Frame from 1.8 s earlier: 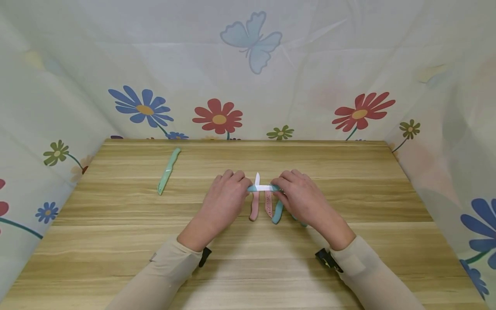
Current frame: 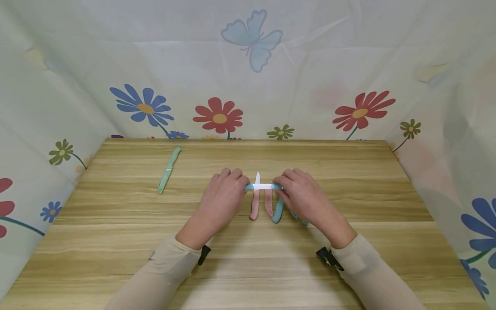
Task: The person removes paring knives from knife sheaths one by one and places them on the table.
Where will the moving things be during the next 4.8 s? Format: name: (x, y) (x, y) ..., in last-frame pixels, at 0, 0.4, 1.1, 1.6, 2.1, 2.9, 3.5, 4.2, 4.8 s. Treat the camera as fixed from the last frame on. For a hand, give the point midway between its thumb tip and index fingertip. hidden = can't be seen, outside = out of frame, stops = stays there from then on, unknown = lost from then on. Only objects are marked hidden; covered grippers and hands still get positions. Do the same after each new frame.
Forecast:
blue-handled paring knife: (248, 186) (248, 186) (247, 187) (246, 186) (242, 182) (235, 181) (234, 179) (232, 182) (233, 185)
blue knife sheath: (277, 186) (277, 186) (278, 187) (279, 186) (280, 184) (280, 181) (273, 175) (257, 189) (245, 197)
left hand: (242, 188) (242, 188) (239, 188) (237, 187) (234, 184) (228, 184) stops
right hand: (269, 188) (270, 188) (270, 187) (271, 187) (273, 185) (273, 181) (263, 172) (247, 175) (239, 183)

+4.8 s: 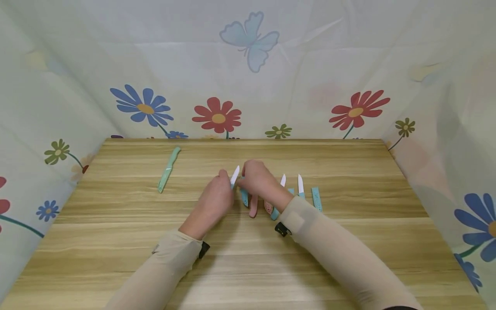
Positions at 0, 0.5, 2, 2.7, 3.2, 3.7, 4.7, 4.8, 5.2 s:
blue-handled paring knife: (232, 183) (231, 181) (233, 174) (231, 188) (227, 190) stops
green-handled paring knife: (172, 160) (172, 160) (172, 160) (172, 160) (172, 160) (172, 160) (176, 153) stops
left hand: (224, 185) (225, 188) (229, 183) (225, 181) (225, 178) (218, 172) (182, 155) (179, 155) (173, 154)
right hand: (238, 181) (238, 186) (238, 190) (241, 182) (240, 180) (238, 180) (230, 186) (229, 187) (227, 190)

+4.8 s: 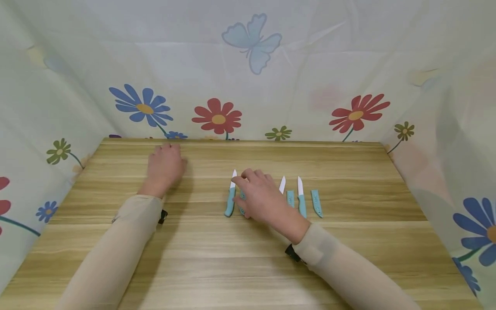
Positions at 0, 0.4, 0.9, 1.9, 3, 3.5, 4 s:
green-handled paring knife: (176, 153) (177, 150) (177, 157) (178, 172) (192, 178) (193, 178) (197, 171)
green knife sheath: hidden hidden hidden (182, 186) (202, 191) (203, 190) (208, 183)
left hand: (179, 155) (172, 155) (171, 153) (174, 161) (184, 168) (183, 167) (188, 160)
right hand: (229, 189) (227, 192) (226, 192) (217, 189) (206, 199) (210, 197) (214, 194)

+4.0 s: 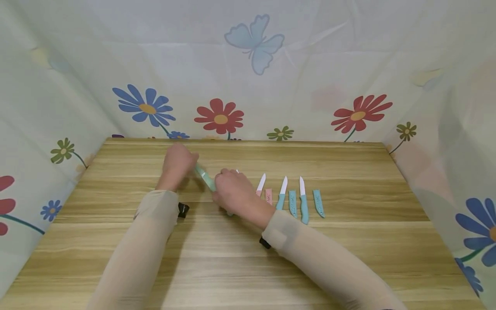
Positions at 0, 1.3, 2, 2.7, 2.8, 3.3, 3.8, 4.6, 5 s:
green-handled paring knife: (199, 171) (228, 169) (239, 174) (244, 179) (244, 179) (244, 178) (243, 177) (247, 179) (247, 179)
green knife sheath: (210, 183) (250, 178) (263, 175) (267, 179) stops
left hand: (190, 159) (208, 156) (223, 166) (227, 172) (228, 172) (231, 168) (238, 170) (243, 180) (242, 181)
right hand: (216, 193) (249, 180) (262, 176) (265, 179) stops

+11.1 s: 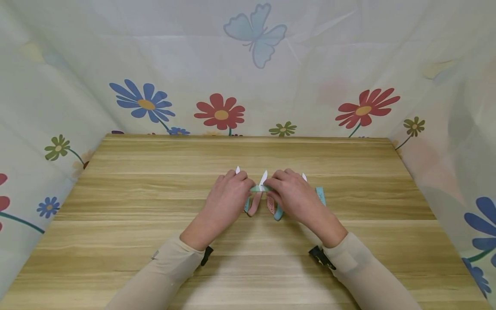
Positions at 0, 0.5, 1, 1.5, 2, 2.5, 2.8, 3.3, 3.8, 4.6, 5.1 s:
green knife sheath: (267, 189) (267, 189) (268, 189) (269, 188) (269, 188) (270, 187) (271, 187) (272, 186) (274, 186) stops

